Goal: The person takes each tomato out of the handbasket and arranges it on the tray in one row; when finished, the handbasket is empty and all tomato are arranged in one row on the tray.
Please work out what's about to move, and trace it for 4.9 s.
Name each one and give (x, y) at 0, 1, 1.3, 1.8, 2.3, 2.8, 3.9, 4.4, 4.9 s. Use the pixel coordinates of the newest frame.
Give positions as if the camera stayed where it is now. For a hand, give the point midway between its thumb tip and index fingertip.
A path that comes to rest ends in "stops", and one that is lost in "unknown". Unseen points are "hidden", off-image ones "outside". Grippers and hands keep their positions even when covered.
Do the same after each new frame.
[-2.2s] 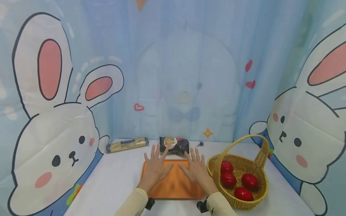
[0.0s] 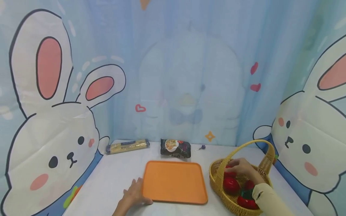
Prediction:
red tomato: (230, 172) (232, 169) (231, 168) (233, 163) (234, 167) (237, 168) (233, 178) (210, 183) (180, 178)
right hand: (234, 165) (237, 168) (237, 166) (236, 161) (238, 157) (240, 161) (236, 174) (213, 180) (185, 174)

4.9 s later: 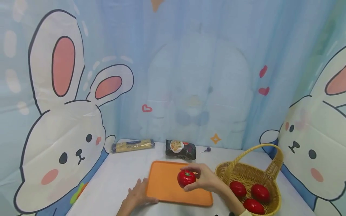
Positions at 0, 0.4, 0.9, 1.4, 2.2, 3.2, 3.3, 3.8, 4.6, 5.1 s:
red tomato: (187, 179) (170, 172) (160, 175) (159, 175) stops
right hand: (191, 175) (177, 169) (168, 171) (166, 171) (165, 171) (207, 183) (219, 184) (247, 175) (242, 181) (243, 184)

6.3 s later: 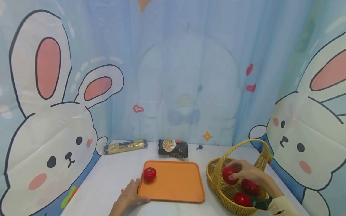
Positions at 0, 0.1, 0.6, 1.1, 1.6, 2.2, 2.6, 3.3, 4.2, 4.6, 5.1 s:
red tomato: (230, 175) (231, 175) (239, 180) (239, 183) (229, 183) (203, 178) (190, 175) (172, 174) (166, 176) stops
right hand: (235, 170) (237, 170) (244, 173) (245, 178) (234, 180) (207, 176) (194, 174) (178, 173) (172, 174) stops

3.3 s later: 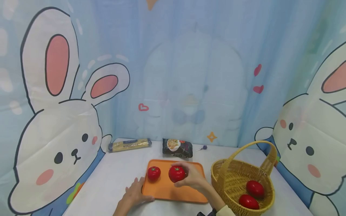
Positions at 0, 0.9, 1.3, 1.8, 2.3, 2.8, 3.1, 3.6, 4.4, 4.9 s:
red tomato: (177, 174) (170, 176) stops
red tomato: (255, 188) (255, 188) (255, 188) (255, 188) (255, 188) (255, 188) (255, 188) (255, 188) (250, 185) (247, 177)
right hand: (183, 173) (176, 174) (176, 173) (175, 173) (174, 173) (183, 174) (202, 179) (244, 178) (247, 167) (247, 164)

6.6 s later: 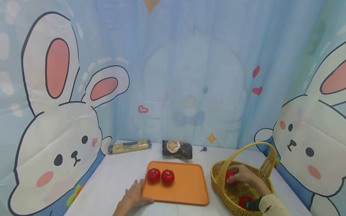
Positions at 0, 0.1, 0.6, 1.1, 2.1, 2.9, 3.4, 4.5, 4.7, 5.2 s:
red tomato: (231, 177) (232, 177) (235, 176) (239, 179) (234, 193) (224, 202) (206, 195) (186, 182) (186, 182) (183, 178)
right hand: (235, 173) (235, 174) (238, 173) (240, 172) (238, 186) (227, 193) (210, 189) (192, 178) (192, 177) (190, 174)

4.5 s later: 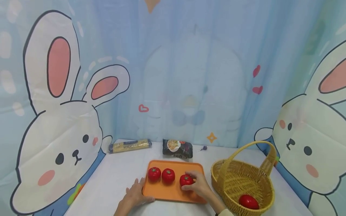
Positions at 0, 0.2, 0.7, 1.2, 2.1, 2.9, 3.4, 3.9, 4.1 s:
red tomato: (249, 202) (249, 202) (249, 202) (249, 202) (249, 202) (249, 202) (246, 192) (253, 184) (251, 184)
right hand: (193, 177) (192, 176) (191, 173) (191, 172) (195, 173) (238, 187) (238, 171) (243, 162) (247, 170)

